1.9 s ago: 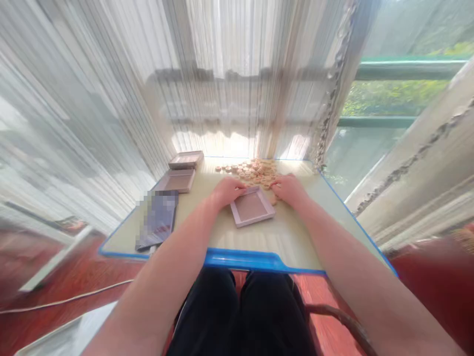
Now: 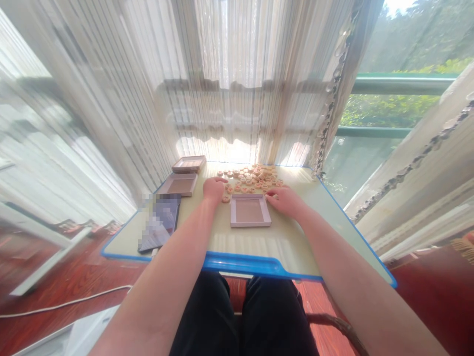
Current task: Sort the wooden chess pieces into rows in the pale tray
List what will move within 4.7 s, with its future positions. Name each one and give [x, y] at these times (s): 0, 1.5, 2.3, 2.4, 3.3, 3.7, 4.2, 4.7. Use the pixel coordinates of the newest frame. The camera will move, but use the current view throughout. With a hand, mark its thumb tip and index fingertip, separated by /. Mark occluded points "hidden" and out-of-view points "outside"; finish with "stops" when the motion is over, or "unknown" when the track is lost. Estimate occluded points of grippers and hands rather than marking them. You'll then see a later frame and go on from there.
left hand: [220, 187]/[228, 182] [257, 181]/[257, 187] [248, 187]/[252, 185] [248, 187]/[252, 185] [249, 187]/[257, 188] [253, 189]/[260, 187] [250, 186]/[252, 189] [251, 187]/[253, 189]
right hand: [268, 196]/[266, 197] [272, 190]/[266, 190] [272, 190]/[270, 190] [273, 188]/[270, 189] [287, 188]/[283, 188] [296, 191]/[291, 186] [291, 190]/[288, 189] [291, 190]/[288, 188]

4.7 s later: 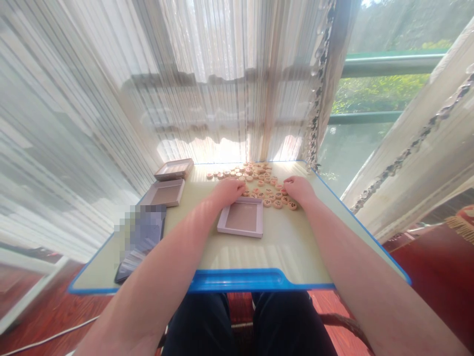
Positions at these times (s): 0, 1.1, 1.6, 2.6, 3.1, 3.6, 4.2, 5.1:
left hand: [244, 188]/[246, 189] [240, 184]/[242, 189] [255, 204]/[255, 201] [246, 199]/[243, 202] [247, 198]/[243, 203] [245, 198]/[242, 203] [244, 197]/[242, 203] [245, 197]/[247, 202]
right hand: [286, 187]/[283, 184] [283, 187]/[282, 187] [276, 195]/[275, 192] [254, 209]/[253, 209] [253, 209]/[252, 207] [253, 208]/[251, 205] [254, 207]/[255, 206] [255, 204]/[253, 203]

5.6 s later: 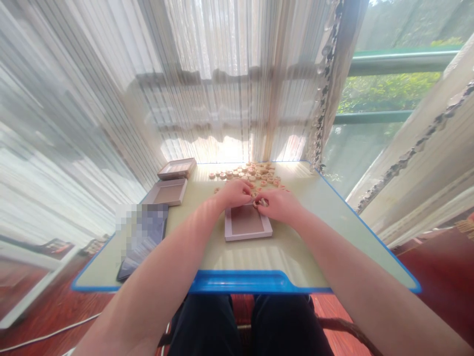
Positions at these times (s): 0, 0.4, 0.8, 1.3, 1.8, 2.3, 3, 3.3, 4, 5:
round wooden chess piece: hidden hidden hidden hidden hidden hidden hidden hidden [269, 196] [259, 204]
right hand: [259, 205]/[256, 203] [259, 205]/[257, 203] [262, 196]/[261, 194] [264, 195]/[262, 193] [266, 194]/[265, 191] [270, 193]/[266, 192] [267, 193]/[270, 190] [266, 194]/[269, 192] [265, 195]/[268, 194] [258, 209]/[256, 207]

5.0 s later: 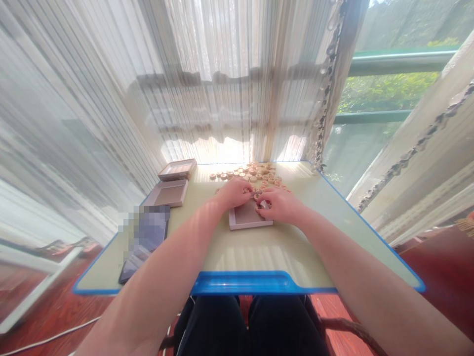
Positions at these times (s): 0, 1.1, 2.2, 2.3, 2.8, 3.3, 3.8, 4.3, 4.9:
round wooden chess piece: hidden hidden [281, 205] [281, 205] [283, 204] [283, 203] [283, 202] [282, 202] [268, 195]
right hand: [260, 210]/[258, 207] [260, 206]/[258, 202] [279, 192]/[278, 194] [281, 196]/[280, 197] [282, 205]/[286, 205] [286, 209]/[284, 204] [287, 206]/[284, 201] [283, 205]/[286, 202] [267, 195]/[272, 192]

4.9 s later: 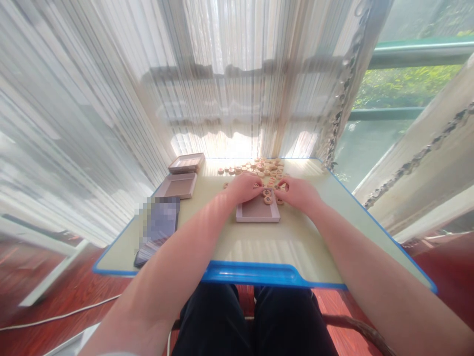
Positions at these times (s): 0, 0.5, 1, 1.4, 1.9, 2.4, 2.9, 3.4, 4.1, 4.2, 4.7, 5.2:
left hand: [265, 188]/[261, 189] [262, 188]/[264, 188] [265, 187]/[267, 188] [267, 184]/[269, 186] [262, 189]/[265, 188] [259, 190]/[265, 192] [261, 191]/[265, 192] [261, 190]/[265, 192] [258, 189]/[264, 186] [255, 186]/[262, 182] stops
right hand: [275, 191]/[280, 188] [273, 189]/[275, 186] [270, 192]/[271, 188] [270, 191]/[271, 185] [269, 193]/[270, 189] [267, 195]/[268, 192] [267, 194]/[268, 192] [268, 194]/[268, 191] [281, 190]/[277, 186] [283, 192]/[279, 187] [285, 194]/[282, 191] [279, 200]/[277, 196]

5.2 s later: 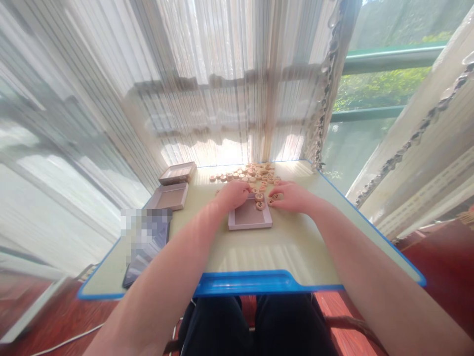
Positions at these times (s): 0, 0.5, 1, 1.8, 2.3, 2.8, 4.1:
right hand: [271, 204]/[269, 200] [263, 189]/[260, 186] [267, 188]/[264, 194] [262, 189]/[257, 189] [267, 184]/[264, 189] [275, 180]/[271, 185] [280, 177]/[278, 186]

